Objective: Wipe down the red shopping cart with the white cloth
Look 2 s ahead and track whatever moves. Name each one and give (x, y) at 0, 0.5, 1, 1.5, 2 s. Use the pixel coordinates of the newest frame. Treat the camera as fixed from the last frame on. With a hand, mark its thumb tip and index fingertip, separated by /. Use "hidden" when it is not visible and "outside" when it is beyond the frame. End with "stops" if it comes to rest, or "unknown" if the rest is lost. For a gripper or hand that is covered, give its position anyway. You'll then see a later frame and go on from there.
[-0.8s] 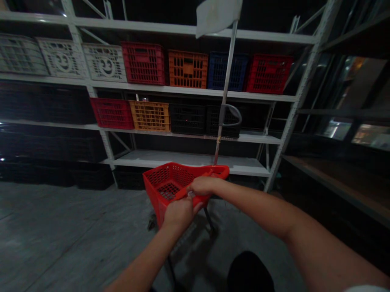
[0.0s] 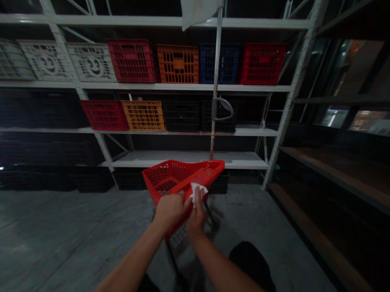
white cloth: (197, 191) (215, 165) (215, 174) (218, 172) (224, 177)
left hand: (190, 197)/(182, 199) (186, 199)/(177, 199) (169, 206)/(164, 198) (161, 205)/(161, 196) (166, 210)/(166, 197)
right hand: (195, 205)/(197, 190) (221, 170)/(215, 165) (217, 175)/(209, 176) (224, 178)/(216, 171) (224, 174)/(221, 171)

